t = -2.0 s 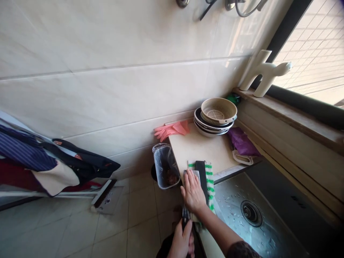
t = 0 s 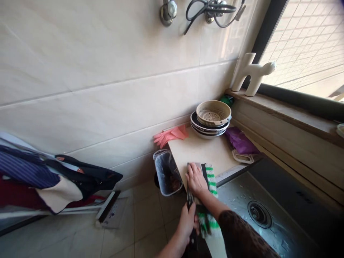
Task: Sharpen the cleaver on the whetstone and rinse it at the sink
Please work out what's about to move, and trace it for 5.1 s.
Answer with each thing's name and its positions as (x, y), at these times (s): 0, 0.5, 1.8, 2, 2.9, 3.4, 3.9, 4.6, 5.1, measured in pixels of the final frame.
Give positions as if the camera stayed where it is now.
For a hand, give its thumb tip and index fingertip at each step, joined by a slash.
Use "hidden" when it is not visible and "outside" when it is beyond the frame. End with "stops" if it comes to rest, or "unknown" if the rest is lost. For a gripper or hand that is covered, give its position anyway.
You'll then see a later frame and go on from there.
steel cleaver with black handle: (193, 190) (195, 197) (195, 204) (195, 201) (196, 207) (195, 189) (195, 211) (195, 193) (196, 214)
left hand: (197, 209)/(198, 214) (198, 212)/(197, 216) (198, 216)/(197, 220) (199, 213)/(198, 218) (199, 216)/(198, 221) (198, 209)/(197, 214) (199, 215)/(197, 219) (198, 208)/(198, 213) (201, 216)/(200, 221)

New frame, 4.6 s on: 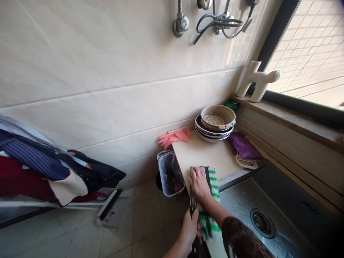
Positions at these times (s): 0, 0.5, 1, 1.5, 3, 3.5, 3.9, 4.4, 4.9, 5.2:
steel cleaver with black handle: (197, 195) (197, 216) (197, 197) (197, 196) (197, 198) (199, 202) (198, 195) (198, 200) (198, 209) (198, 211)
left hand: (200, 210)/(199, 215) (202, 218)/(201, 223) (201, 212)/(200, 218) (200, 211)/(200, 217) (198, 206)/(198, 212) (199, 213)/(198, 218) (198, 208)/(198, 214) (199, 212)/(198, 214) (200, 217)/(194, 218) (200, 214)/(197, 217)
right hand: (191, 181)/(191, 175) (190, 187)/(191, 178) (191, 182)/(191, 174) (191, 181)/(191, 173) (190, 167)/(189, 167) (187, 170)/(187, 163) (186, 168)/(187, 161) (186, 170)/(187, 162) (186, 171)/(186, 162) (185, 172)/(185, 163)

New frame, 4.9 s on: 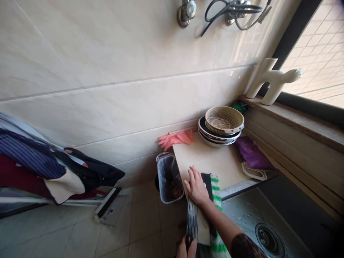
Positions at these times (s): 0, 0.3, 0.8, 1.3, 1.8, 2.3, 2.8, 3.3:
steel cleaver with black handle: (197, 220) (197, 222) (197, 205) (196, 201) (196, 225) (197, 205) (197, 202) (198, 224)
left hand: (199, 229)/(193, 228) (200, 226)/(196, 228) (197, 214)/(197, 219) (195, 218)/(195, 223) (200, 228)/(197, 231) (198, 221)/(196, 226) (198, 219)/(196, 224) unknown
right hand: (186, 176)/(187, 166) (185, 178)/(186, 168) (186, 174)/(186, 166) (185, 177)/(186, 167) (185, 184)/(186, 173) (187, 178)/(189, 169) (187, 177)/(188, 168) (185, 181)/(187, 170)

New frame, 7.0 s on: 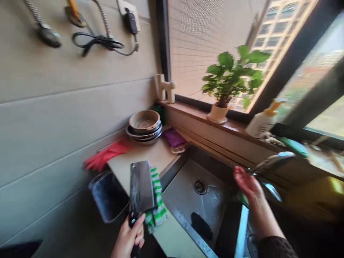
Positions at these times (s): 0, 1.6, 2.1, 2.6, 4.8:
steel cleaver with black handle: (141, 196) hidden hidden (129, 205) hidden
right hand: (242, 172)/(240, 168) (264, 177)/(262, 184) unknown

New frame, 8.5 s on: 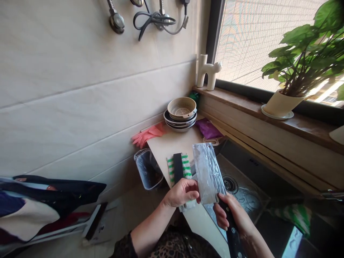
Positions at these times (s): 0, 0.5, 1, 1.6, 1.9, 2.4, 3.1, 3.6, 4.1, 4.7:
steel cleaver with black handle: (211, 183) (210, 185) (207, 188) (174, 162) (164, 175) (168, 183) (169, 177) (171, 190) (169, 178) (171, 189)
left hand: (199, 197)/(202, 197) (198, 194)/(200, 200) (190, 172)/(192, 178) (179, 202)/(174, 186) (166, 201)/(169, 194) (167, 200)/(173, 203) (171, 193)/(175, 199) (172, 199)/(177, 204) (170, 193)/(175, 198) (171, 198)/(175, 204)
right hand: (218, 191)/(221, 202) (218, 193)/(220, 203) (216, 197)/(222, 209) (168, 184)/(172, 170) (187, 158)/(186, 153) (162, 167)/(160, 163) (162, 167)/(159, 162) (161, 171)/(159, 166) (162, 167)/(161, 162) (163, 170)/(162, 164)

